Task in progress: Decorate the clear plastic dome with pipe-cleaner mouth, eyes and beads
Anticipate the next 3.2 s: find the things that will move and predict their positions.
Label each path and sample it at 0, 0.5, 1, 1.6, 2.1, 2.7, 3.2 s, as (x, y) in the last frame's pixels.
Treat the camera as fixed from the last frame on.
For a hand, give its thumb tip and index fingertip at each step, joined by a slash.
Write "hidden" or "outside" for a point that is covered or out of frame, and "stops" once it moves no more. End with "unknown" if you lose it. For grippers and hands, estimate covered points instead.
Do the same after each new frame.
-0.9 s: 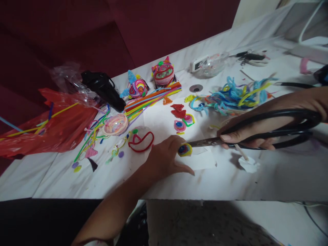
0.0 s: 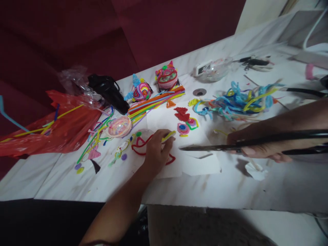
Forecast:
large black scissors: (260, 141) (266, 140) (223, 143) (216, 144) (217, 151) (252, 182) (230, 182)
yellow pipe-cleaner eye with blue bead: (169, 137) (178, 143) (191, 162) (187, 146) (194, 159) (166, 141) (163, 138)
left hand: (172, 137)/(174, 135) (172, 147)/(180, 140) (184, 163)/(191, 157) (180, 149)/(187, 146) (197, 154)/(194, 155) (171, 140)/(163, 143) (168, 136)/(162, 136)

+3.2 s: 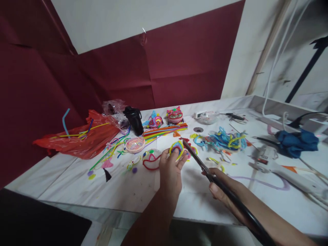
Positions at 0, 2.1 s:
large black scissors: (218, 183) (212, 179)
left hand: (180, 148)/(176, 149) (184, 151)/(182, 153)
right hand: (206, 193)/(200, 178) (208, 174)/(205, 190)

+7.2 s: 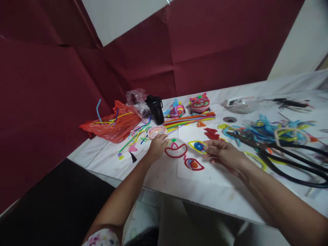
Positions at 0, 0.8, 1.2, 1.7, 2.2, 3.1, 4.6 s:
yellow pipe-cleaner eye with blue bead: (210, 144) (195, 142) (197, 138) (201, 137) (201, 140) (202, 140) (198, 150)
clear plastic dome with red pipe-cleaner mouth: (175, 148) (181, 145) (190, 143) (194, 142) (193, 147) stops
left hand: (169, 141)/(171, 138) (178, 157)/(181, 132) (188, 156)/(188, 127) (193, 158)/(190, 126) (191, 135)/(189, 135) (200, 141)/(196, 138) (196, 156)/(192, 143)

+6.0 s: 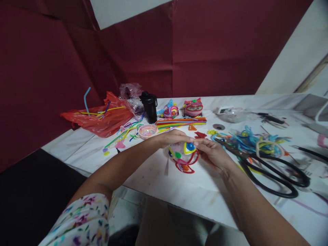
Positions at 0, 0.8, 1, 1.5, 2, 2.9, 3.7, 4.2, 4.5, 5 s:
yellow pipe-cleaner eye with blue bead: (190, 147) (193, 142) (200, 135) (210, 133) (212, 142) (207, 149) (199, 149) (193, 152) (192, 155) (194, 155)
clear plastic dome with red pipe-cleaner mouth: (182, 152) (187, 148) (191, 141) (194, 137) (194, 140) (190, 145) (188, 147) (186, 148) (188, 149) (190, 149)
left hand: (195, 140)/(187, 144) (182, 130)/(182, 130) (173, 134)/(170, 134) (195, 147)/(192, 145) (195, 149)/(187, 142) (200, 151)/(183, 139) unknown
right hand: (193, 143)/(193, 142) (198, 140)/(198, 138) (204, 136)/(205, 134) (210, 136)/(213, 137) (218, 146)/(222, 149) (216, 147)/(221, 152) (213, 147)/(211, 146) (204, 153)/(202, 150) (206, 158)/(204, 153) (208, 161)/(206, 154)

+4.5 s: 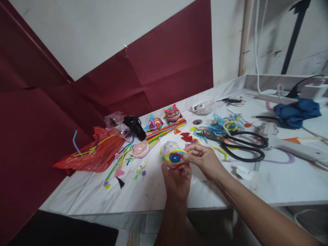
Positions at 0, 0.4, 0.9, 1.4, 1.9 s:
yellow pipe-cleaner eye with blue bead: (175, 158) (177, 157) (187, 153) (186, 149) (177, 140)
clear plastic dome with red pipe-cleaner mouth: (172, 154) (173, 153) (177, 151) (172, 147) (164, 136)
left hand: (168, 157)/(172, 156) (169, 155)/(175, 156) (177, 154)/(175, 149) (177, 151)/(164, 146) (169, 140)/(160, 136)
right hand: (181, 157)/(184, 153) (185, 158)/(186, 153) (195, 154)/(195, 149) (231, 145)/(231, 143) (277, 142)/(265, 142)

